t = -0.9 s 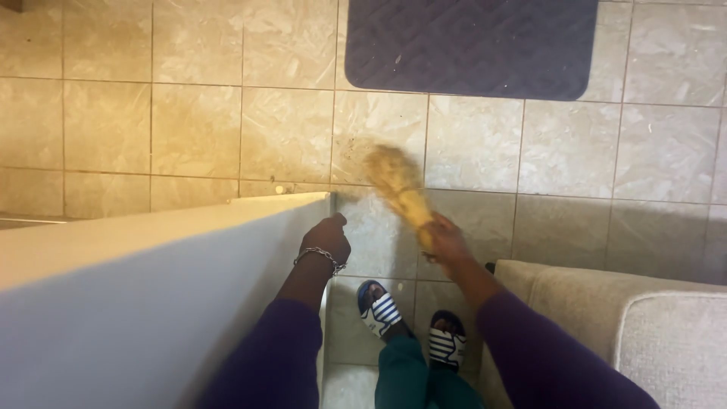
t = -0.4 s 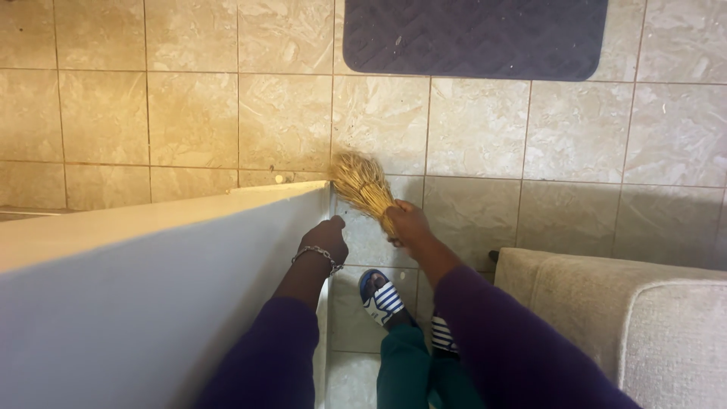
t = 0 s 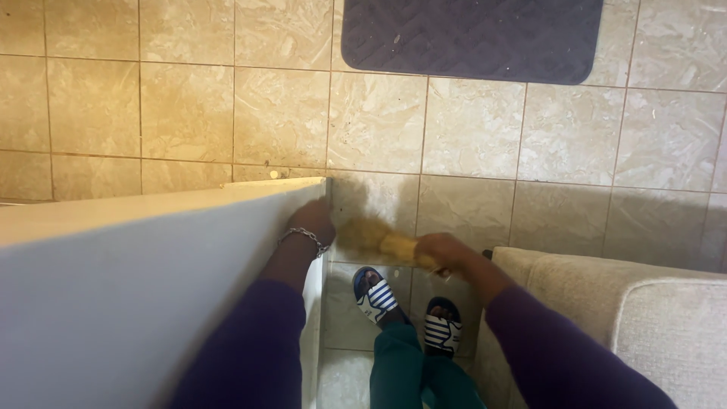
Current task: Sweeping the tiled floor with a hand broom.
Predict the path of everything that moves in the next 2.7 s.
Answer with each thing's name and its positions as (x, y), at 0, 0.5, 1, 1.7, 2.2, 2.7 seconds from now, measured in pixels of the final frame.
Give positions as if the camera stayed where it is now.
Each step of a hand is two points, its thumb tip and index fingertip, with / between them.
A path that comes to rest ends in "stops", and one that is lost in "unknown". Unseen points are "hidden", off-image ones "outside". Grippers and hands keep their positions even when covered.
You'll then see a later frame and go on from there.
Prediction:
straw hand broom: (389, 244) (362, 158) (455, 186) (479, 170) (431, 158) (560, 200)
left hand: (325, 221)/(328, 209) (327, 217)/(329, 208) (330, 219)/(335, 208) (356, 183)/(355, 177) (445, 152)/(432, 148) (495, 143)/(482, 136)
right hand: (416, 249)/(412, 254) (383, 186)/(384, 171) (460, 220)/(461, 210) (493, 202)/(495, 196) (461, 182)/(457, 181) (547, 211)/(542, 212)

